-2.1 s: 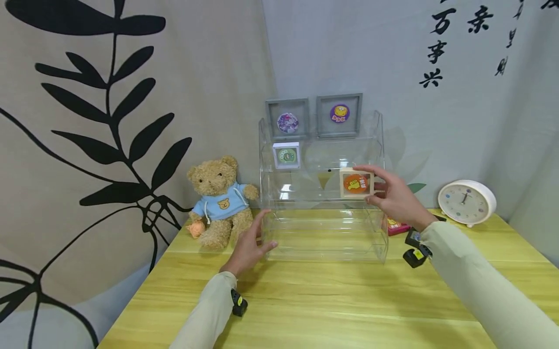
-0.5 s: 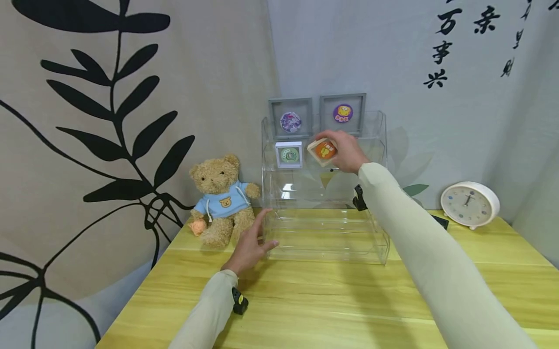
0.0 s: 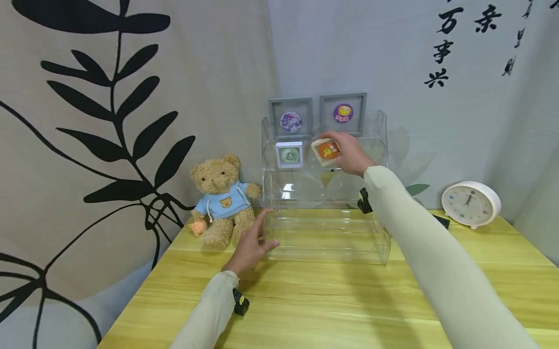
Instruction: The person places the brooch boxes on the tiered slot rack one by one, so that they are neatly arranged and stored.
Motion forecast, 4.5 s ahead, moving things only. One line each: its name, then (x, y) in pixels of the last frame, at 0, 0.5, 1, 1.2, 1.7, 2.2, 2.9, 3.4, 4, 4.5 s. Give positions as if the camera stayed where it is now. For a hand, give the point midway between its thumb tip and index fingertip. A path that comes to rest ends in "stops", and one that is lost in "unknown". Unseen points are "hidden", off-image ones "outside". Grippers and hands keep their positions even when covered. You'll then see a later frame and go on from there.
cream brooch box with orange badge: (328, 151) (327, 152) (320, 154) stops
right hand: (326, 149) (327, 145) (320, 146) (319, 145) (343, 151) (405, 188) (426, 239) (421, 253) (419, 248) (418, 228)

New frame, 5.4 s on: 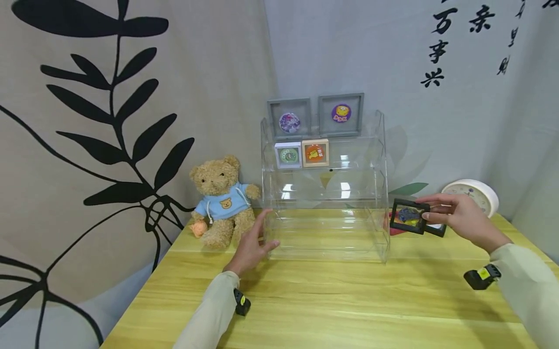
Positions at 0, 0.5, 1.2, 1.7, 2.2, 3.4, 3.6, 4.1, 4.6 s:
black brooch box with purple-yellow badge: (409, 216) (399, 182) (355, 136) (344, 145) (344, 152) stops
right hand: (414, 208) (404, 173) (357, 130) (345, 138) (345, 143) (399, 155) (409, 169) (422, 201) unknown

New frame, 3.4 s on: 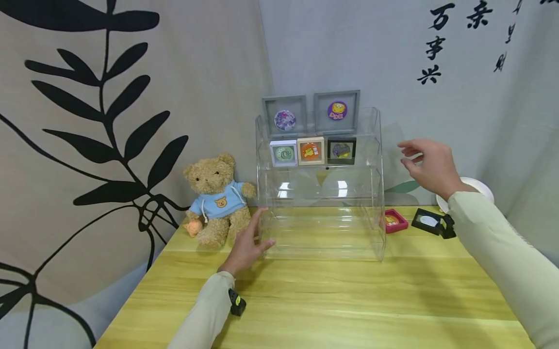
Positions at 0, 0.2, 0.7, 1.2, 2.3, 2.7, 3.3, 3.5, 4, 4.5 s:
black brooch box with pale blue badge: (427, 221) (427, 221) (427, 221) hidden (426, 222) (425, 224) (426, 213) (419, 211) (405, 194) (373, 184)
right hand: (395, 153) (406, 168) (418, 199) unknown

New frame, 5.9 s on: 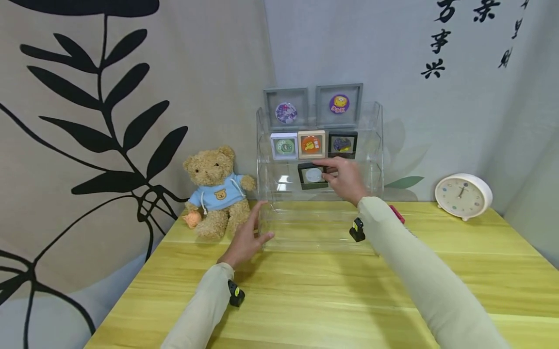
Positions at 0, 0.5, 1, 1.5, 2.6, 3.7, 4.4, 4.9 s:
black brooch box with pale blue badge: (314, 175) (302, 176) (293, 176) stops
pink brooch box with orange badge: (397, 215) (397, 215) (397, 215) (397, 215) (391, 215) (399, 215) (412, 213) (416, 193)
right hand: (312, 170) (300, 171) (296, 172) (342, 174) (378, 210) (393, 215) (411, 202) (419, 184)

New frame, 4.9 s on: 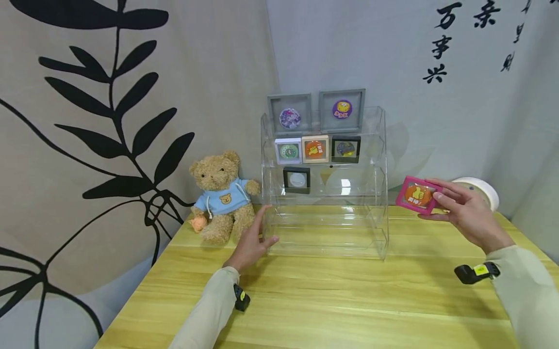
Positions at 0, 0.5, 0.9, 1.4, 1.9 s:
pink brooch box with orange badge: (418, 196) (389, 180) (351, 172) (332, 175) (331, 179)
right hand: (422, 188) (393, 168) (352, 162) (333, 168) (331, 173)

